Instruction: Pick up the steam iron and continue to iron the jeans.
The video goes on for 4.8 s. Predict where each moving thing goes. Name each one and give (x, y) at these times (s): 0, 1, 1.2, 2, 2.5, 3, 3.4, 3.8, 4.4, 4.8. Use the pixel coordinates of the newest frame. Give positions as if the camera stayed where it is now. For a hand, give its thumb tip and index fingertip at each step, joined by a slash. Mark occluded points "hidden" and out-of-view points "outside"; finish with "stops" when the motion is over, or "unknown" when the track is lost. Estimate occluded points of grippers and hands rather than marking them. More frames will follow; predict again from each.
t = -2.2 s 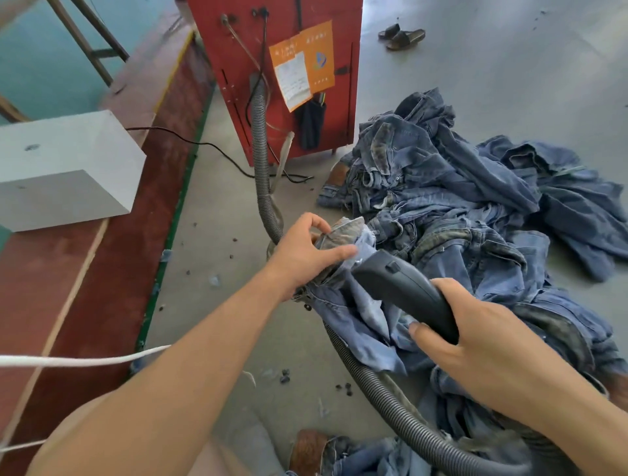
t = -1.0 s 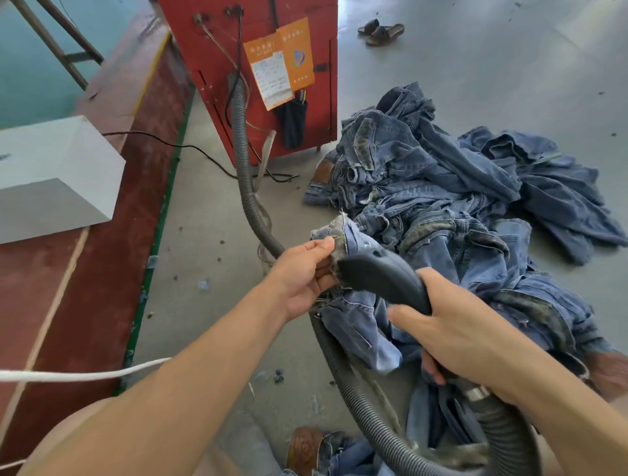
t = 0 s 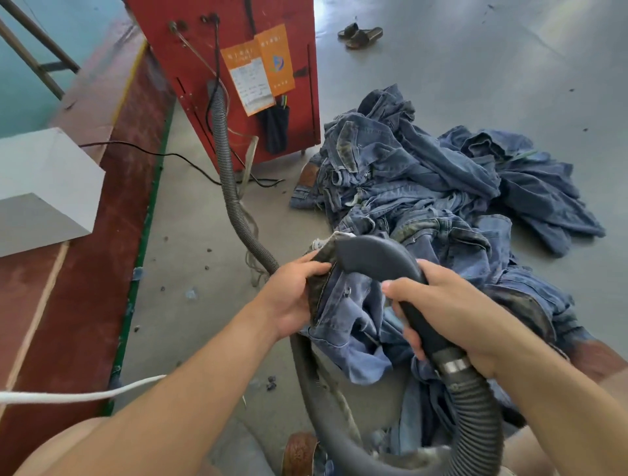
black handheld steam iron head on ribbed hose: (385, 261) (401, 241) (431, 232) (412, 253) (413, 253) (391, 282) (379, 257) (385, 252) (404, 250) (406, 250)
blue jeans: (348, 312) (346, 308) (327, 304) (336, 300) (337, 294) (322, 279) (323, 288) (336, 297) (333, 304) (324, 303)
left hand: (333, 268)/(351, 254) (320, 265)/(336, 253) (288, 251)/(301, 244) (307, 253)/(313, 258) (313, 270)/(315, 258) (284, 226)/(300, 228) (289, 226)/(309, 233) (320, 257)/(326, 264) (307, 269)/(306, 274) (281, 265)/(264, 247)
right hand: (382, 288)/(394, 291) (392, 259)/(402, 261) (420, 255)/(429, 257) (405, 274)/(418, 277) (405, 276)/(416, 276) (396, 310)/(406, 301) (382, 288)/(388, 275) (385, 284)/(394, 276) (399, 280)/(413, 275) (399, 278)/(411, 274)

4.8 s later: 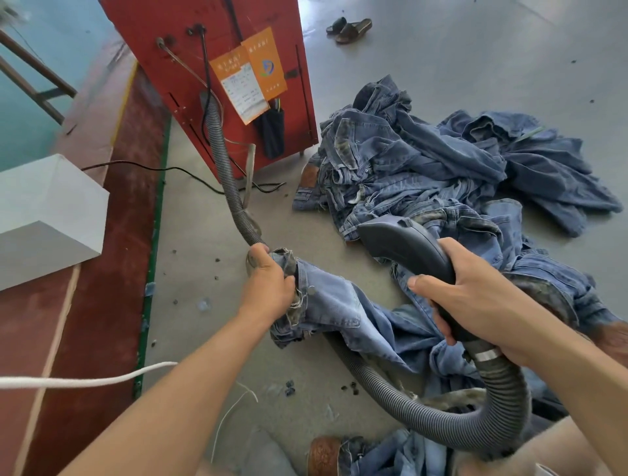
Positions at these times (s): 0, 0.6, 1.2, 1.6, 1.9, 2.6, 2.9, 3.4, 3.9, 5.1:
black handheld steam iron head on ribbed hose: (412, 248) (400, 256) (374, 257) (382, 275) (399, 259) (390, 276) (391, 274) (381, 299) (379, 288) (396, 274)
blue jeans: (334, 306) (330, 298) (327, 300) (331, 312) (339, 290) (339, 301) (339, 297) (339, 269) (337, 304) (368, 315)
left hand: (287, 271)/(268, 255) (293, 258)/(295, 260) (310, 240)/(324, 243) (313, 245)/(325, 249) (314, 245)/(310, 245) (318, 297)/(305, 284) (311, 263)/(303, 269) (319, 259)/(329, 254) (321, 261)/(331, 262) (344, 293)/(356, 269)
right hand: (407, 277)/(419, 272) (401, 286)/(411, 276) (377, 287)/(385, 279) (387, 303)/(396, 293) (406, 291)/(413, 278) (396, 309)/(400, 288) (398, 307)/(400, 286) (392, 326)/(399, 314) (387, 316)/(396, 305) (400, 303)/(416, 302)

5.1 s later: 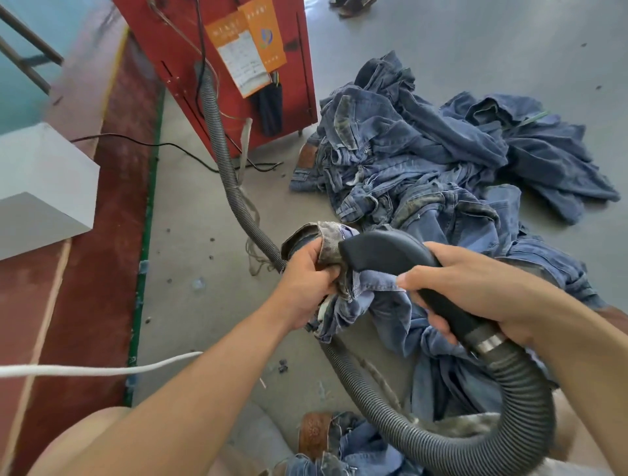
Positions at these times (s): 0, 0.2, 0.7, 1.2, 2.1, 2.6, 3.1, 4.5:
black handheld steam iron head on ribbed hose: (392, 253) (398, 231) (390, 248) (394, 242) (393, 241) (399, 228) (384, 242) (381, 264)
blue jeans: (363, 294) (368, 287) (361, 286) (371, 290) (377, 293) (378, 294) (359, 287) (327, 263)
left hand: (339, 272)/(352, 248) (334, 270)/(343, 269) (315, 273)/(330, 271) (315, 284)/(338, 289) (319, 288)/(351, 286) (316, 292)/(351, 293) (318, 282)/(340, 268) (291, 225)/(322, 237)
right hand: (396, 282)/(412, 281) (395, 258)/(407, 257) (389, 273)/(400, 270) (394, 268)/(406, 265) (390, 236)/(403, 265) (400, 221)/(406, 256) (387, 230)/(390, 277) (384, 240)/(396, 294)

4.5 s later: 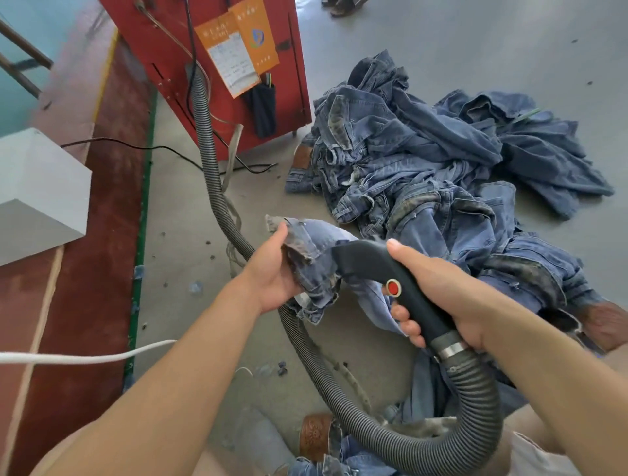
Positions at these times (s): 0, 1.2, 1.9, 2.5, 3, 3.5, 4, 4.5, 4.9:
black handheld steam iron head on ribbed hose: (378, 265) (372, 282) (329, 269) (367, 264) (378, 257) (358, 232) (369, 226) (387, 220) (388, 218)
blue jeans: (324, 265) (298, 274) (275, 279) (295, 258) (308, 262) (332, 269) (339, 266) (347, 263) (320, 264)
left hand: (286, 227)/(319, 238) (288, 216)/(317, 246) (280, 210)/(307, 249) (278, 225)/(291, 222) (291, 215)/(305, 221) (314, 224)/(329, 220) (270, 197)/(340, 205) (297, 213)/(359, 230) (303, 235)/(299, 230)
right hand: (380, 240)/(393, 295) (378, 270)/(412, 299) (342, 256)/(370, 296) (381, 253)/(403, 299) (387, 241)/(411, 300) (369, 223)/(382, 285) (384, 219)/(396, 285) (399, 196)/(391, 266) (402, 201)/(394, 263)

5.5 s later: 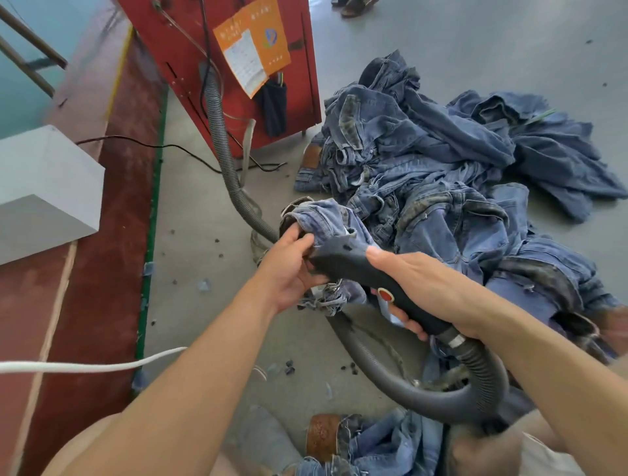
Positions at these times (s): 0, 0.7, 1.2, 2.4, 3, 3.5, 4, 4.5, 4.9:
black handheld steam iron head on ribbed hose: (355, 263) (375, 261) (373, 256) (388, 257) (381, 280) (377, 261) (358, 276) (364, 279) (364, 274)
blue jeans: (332, 231) (325, 242) (321, 247) (318, 260) (313, 263) (315, 279) (316, 291) (328, 252) (328, 249)
left hand: (315, 236)/(325, 221) (310, 232)/(320, 224) (306, 234)/(319, 224) (300, 223)/(304, 219) (295, 234)/(299, 233) (312, 238)/(319, 245) (324, 243)/(334, 250) (308, 222)/(344, 236) (304, 220)/(342, 233)
right hand: (365, 247)/(387, 300) (383, 248)/(408, 299) (384, 248)/(413, 281) (394, 243)/(421, 286) (388, 269)/(415, 303) (385, 250)/(413, 284) (368, 267)/(399, 297) (374, 264)/(397, 304) (373, 259)/(395, 298)

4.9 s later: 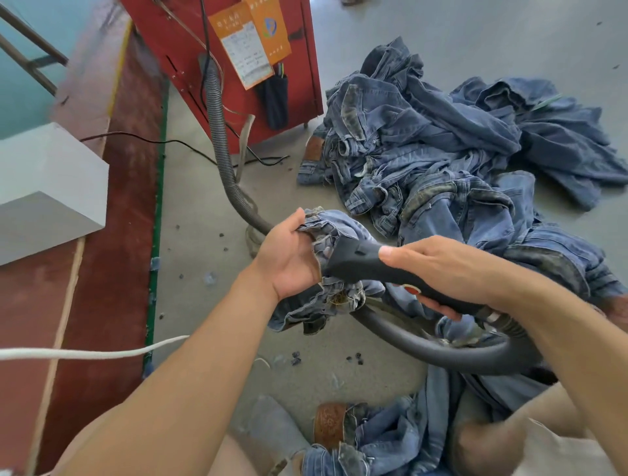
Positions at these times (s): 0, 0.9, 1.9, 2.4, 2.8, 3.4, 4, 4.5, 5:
black handheld steam iron head on ribbed hose: (368, 263) (357, 273) (374, 235) (394, 262) (396, 269) (387, 264) (379, 257) (411, 219) (400, 233)
blue jeans: (332, 240) (342, 240) (340, 282) (324, 259) (334, 273) (329, 264) (322, 264) (327, 276) (333, 285)
left hand: (307, 211)/(345, 224) (321, 212)/(366, 230) (331, 223)/(351, 233) (302, 235)/(327, 237) (330, 268)/(320, 268) (309, 222)/(340, 244) (317, 214)/(344, 235) (296, 215)/(320, 246) (301, 272)/(304, 283)
right hand: (377, 248)/(399, 287) (367, 261)/(398, 294) (391, 223)/(411, 269) (399, 244)/(432, 285) (399, 254)/(428, 290) (393, 250)/(428, 284) (390, 241)/(417, 282) (424, 207)/(431, 259) (410, 219)/(428, 267)

